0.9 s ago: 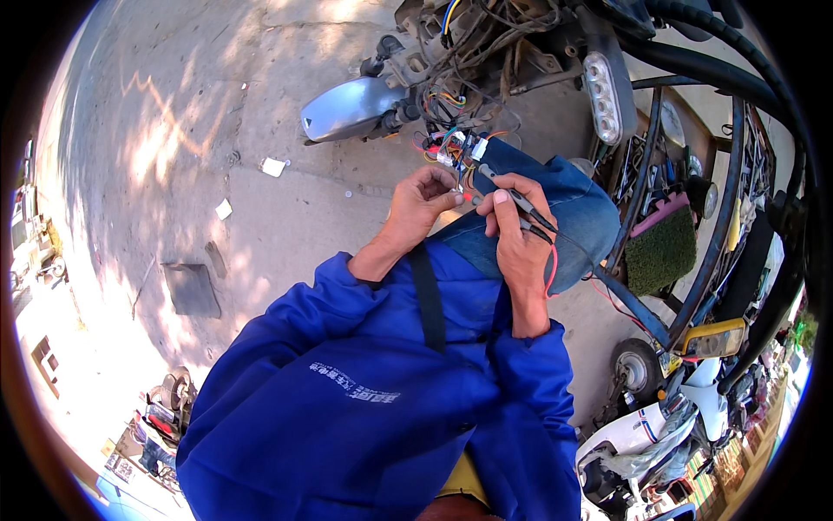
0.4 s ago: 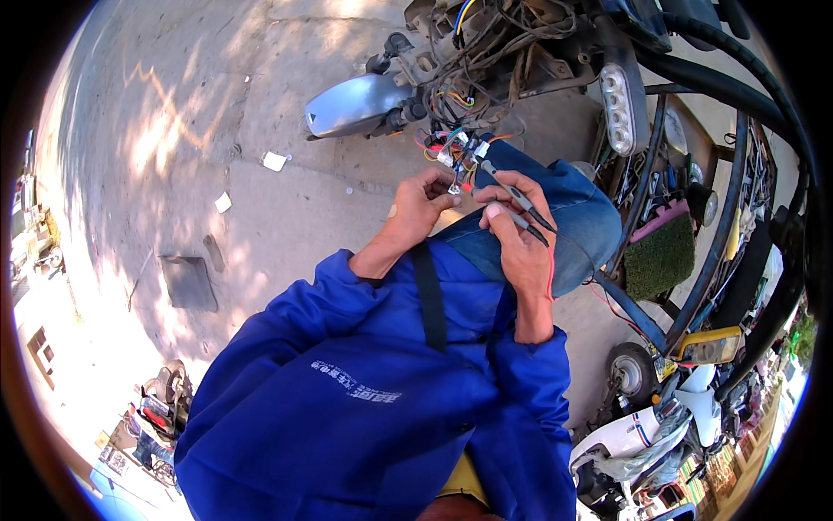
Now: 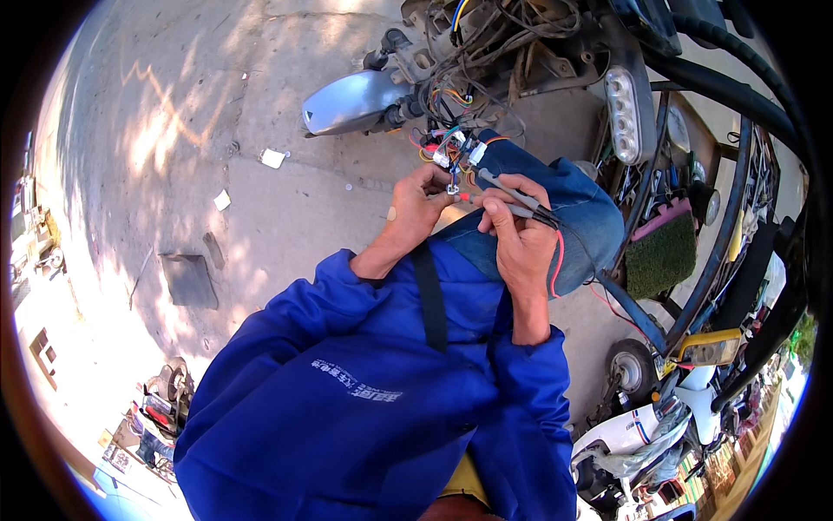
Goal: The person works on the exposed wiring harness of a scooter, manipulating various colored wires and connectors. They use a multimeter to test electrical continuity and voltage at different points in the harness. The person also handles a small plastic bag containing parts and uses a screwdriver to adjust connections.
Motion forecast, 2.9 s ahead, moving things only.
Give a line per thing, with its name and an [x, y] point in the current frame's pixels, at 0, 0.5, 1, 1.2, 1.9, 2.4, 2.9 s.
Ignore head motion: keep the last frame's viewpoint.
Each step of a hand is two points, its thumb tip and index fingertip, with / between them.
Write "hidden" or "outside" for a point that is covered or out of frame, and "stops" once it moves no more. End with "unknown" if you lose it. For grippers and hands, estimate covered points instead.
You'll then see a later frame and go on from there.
right hand: [489, 200]/[501, 180] [480, 200]/[492, 180] [475, 196]/[485, 177] [477, 195]/[487, 177] [524, 177]/[510, 166] [501, 194]/[493, 189] [498, 196]/[490, 196]

